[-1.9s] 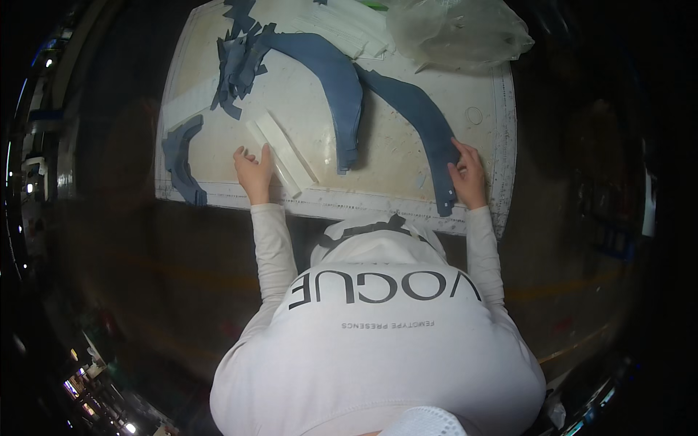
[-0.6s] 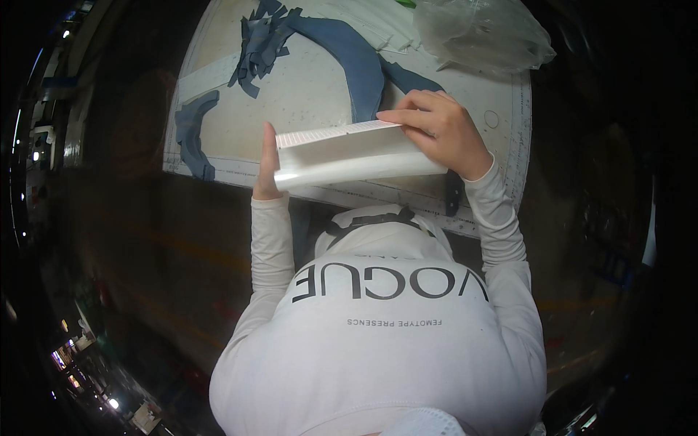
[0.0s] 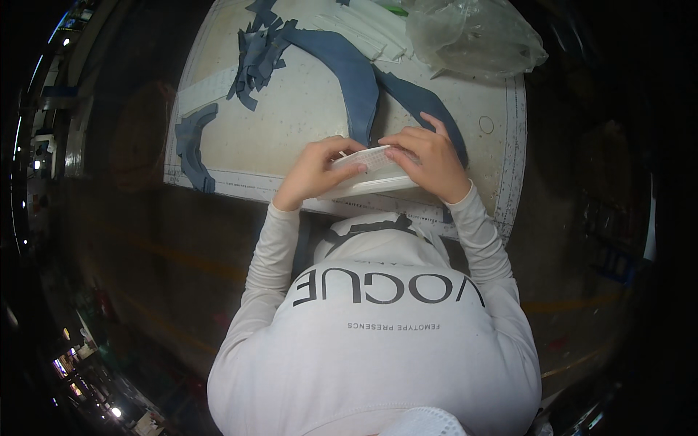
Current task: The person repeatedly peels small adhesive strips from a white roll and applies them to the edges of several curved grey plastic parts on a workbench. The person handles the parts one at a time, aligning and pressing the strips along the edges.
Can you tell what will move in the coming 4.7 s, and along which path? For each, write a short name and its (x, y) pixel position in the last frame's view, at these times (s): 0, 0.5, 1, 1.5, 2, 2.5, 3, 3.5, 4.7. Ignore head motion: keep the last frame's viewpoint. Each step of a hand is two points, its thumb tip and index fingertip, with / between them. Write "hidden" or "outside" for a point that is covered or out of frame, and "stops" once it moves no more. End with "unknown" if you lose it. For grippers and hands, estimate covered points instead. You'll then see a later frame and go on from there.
white sticker label sheets: (371, 172) (377, 176) (382, 158) (391, 163) (396, 172) (378, 181) (367, 184) stops
left hand: (362, 170)/(359, 155) (347, 173)/(343, 164) (341, 150)/(340, 143) (350, 160)/(350, 143) (353, 164)/(354, 155) (356, 158)/(358, 158) (352, 160)/(353, 158) (352, 161)/(352, 159) (356, 165)/(358, 161)
right hand: (388, 156)/(385, 145) (389, 156)/(390, 145) (404, 146)/(406, 137) (402, 145)/(406, 138) (404, 147)/(411, 143) (397, 151)/(398, 138) (396, 149)/(395, 143) (391, 151)/(380, 131) (392, 154)/(386, 115)

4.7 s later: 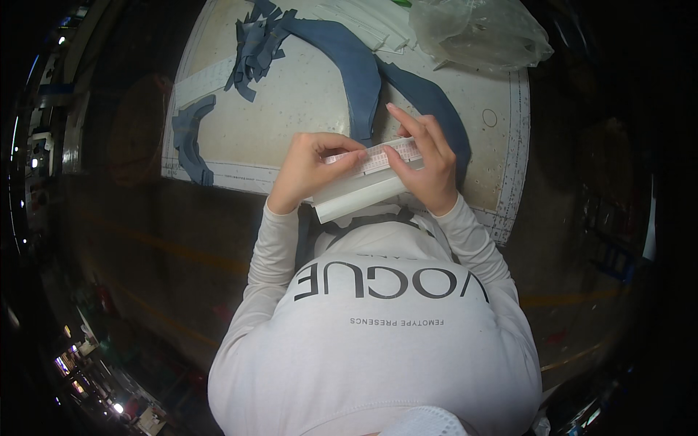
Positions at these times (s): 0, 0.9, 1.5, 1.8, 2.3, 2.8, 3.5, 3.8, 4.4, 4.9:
right hand: (395, 146)/(390, 106) (394, 151)/(389, 108) (394, 151)/(391, 113) (391, 153)/(384, 118) (391, 156)/(383, 114) (381, 157)/(384, 106) (380, 159)/(371, 115) (390, 135)/(386, 124) (369, 135)/(369, 130) (376, 143)/(375, 138)

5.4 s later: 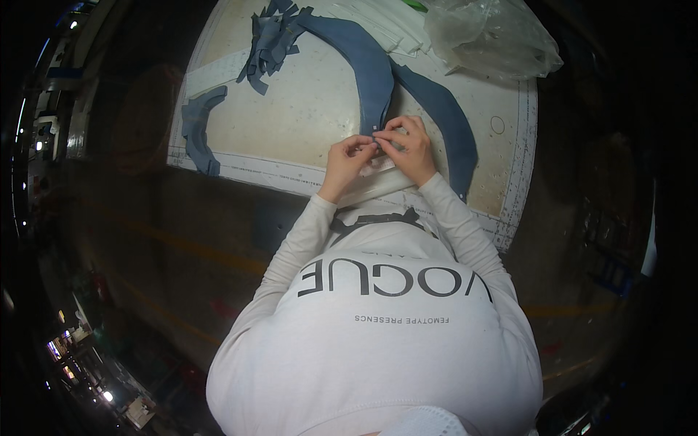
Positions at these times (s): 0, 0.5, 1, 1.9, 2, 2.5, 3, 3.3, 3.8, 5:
left hand: (373, 146)/(374, 142) (365, 123)/(361, 110) (371, 117)/(370, 124) (363, 130)/(359, 115) (372, 138)/(372, 110) (373, 134)/(380, 125) (358, 128)/(366, 120) (361, 138)/(369, 124) (368, 145)/(369, 124) (370, 152)/(375, 125)
right hand: (381, 140)/(379, 133) (386, 120)/(383, 113) (386, 129)/(390, 119) (381, 136)/(377, 125) (381, 132)/(381, 122) (392, 124)/(396, 116) (375, 142)/(373, 132) (379, 146)/(371, 139) (399, 129)/(398, 116) (385, 138)/(385, 126)

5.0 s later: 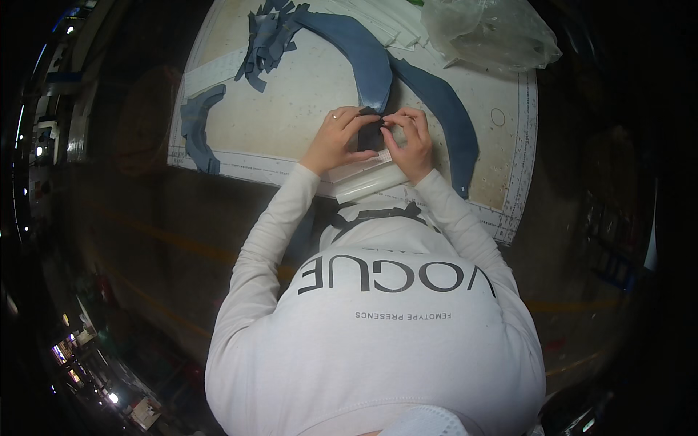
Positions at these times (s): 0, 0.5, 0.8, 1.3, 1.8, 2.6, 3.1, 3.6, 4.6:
left hand: (370, 146)/(375, 119) (369, 146)/(375, 117) (372, 148)/(374, 117) (371, 145)/(374, 117) (367, 135)/(371, 117) (367, 118)/(369, 110) (364, 120)/(369, 107) (364, 132)/(369, 114) (366, 143)/(370, 115)
right hand: (385, 132)/(385, 119) (378, 144)/(369, 133) (384, 135)/(382, 124) (383, 136)/(384, 134) (378, 130)/(376, 130) (389, 114)/(387, 109) (379, 137)/(377, 124) (374, 143)/(363, 135) (373, 143)/(365, 135)

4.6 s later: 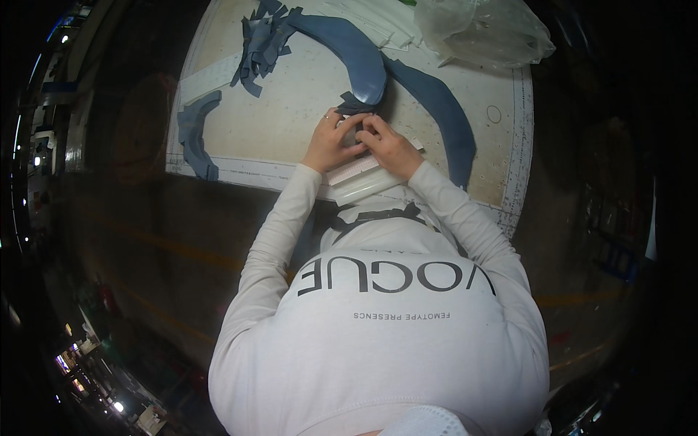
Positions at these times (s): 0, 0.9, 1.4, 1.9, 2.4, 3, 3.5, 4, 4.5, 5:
bunch of curved blue-grey pieces: (359, 51) (360, 51) (357, 46) (359, 46) (354, 42) (396, 59) (442, 99) (440, 94) stops
left hand: (363, 144)/(367, 117) (363, 122)/(359, 110) (348, 101)/(337, 81) (366, 121)/(366, 108) (350, 97)/(338, 76) (352, 43)/(326, 21) (331, 46)/(327, 34) (353, 179)/(347, 168) (360, 164)/(359, 162) (360, 160)/(359, 161)
right hand: (370, 144)/(362, 137) (376, 123)/(376, 115) (377, 117)/(368, 107) (398, 111)/(395, 104) (385, 87)/(388, 74) (425, 108)/(423, 70) (459, 165)/(470, 143) (448, 179)/(466, 148) (393, 162)/(389, 144) (392, 153)/(392, 146)

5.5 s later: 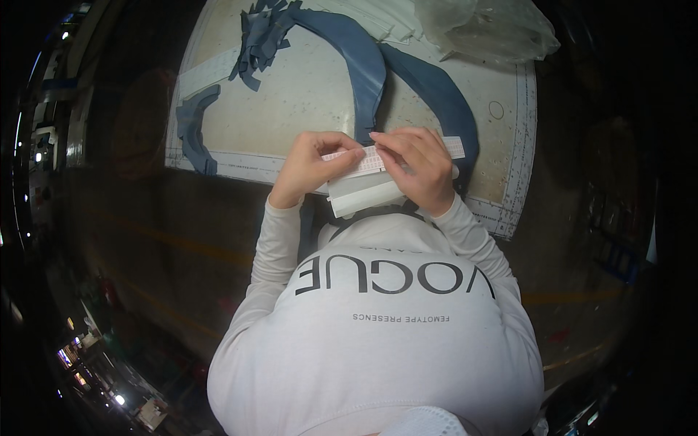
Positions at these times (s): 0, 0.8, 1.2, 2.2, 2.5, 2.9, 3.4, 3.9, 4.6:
left hand: (359, 155)/(359, 155) (365, 174)/(360, 166) (367, 174)/(363, 167) (360, 156)/(358, 161) (357, 158)/(359, 159) (355, 159)/(360, 161) (351, 124)/(356, 127) (359, 124)/(361, 126) (363, 144)/(367, 138)
right hand: (386, 150)/(379, 134) (382, 163)/(368, 135) (380, 162)/(369, 135) (379, 155)/(369, 125) (377, 154)/(367, 124) (371, 157)/(352, 130) (378, 126)/(380, 121) (377, 119)/(375, 113) (372, 138)/(367, 131)

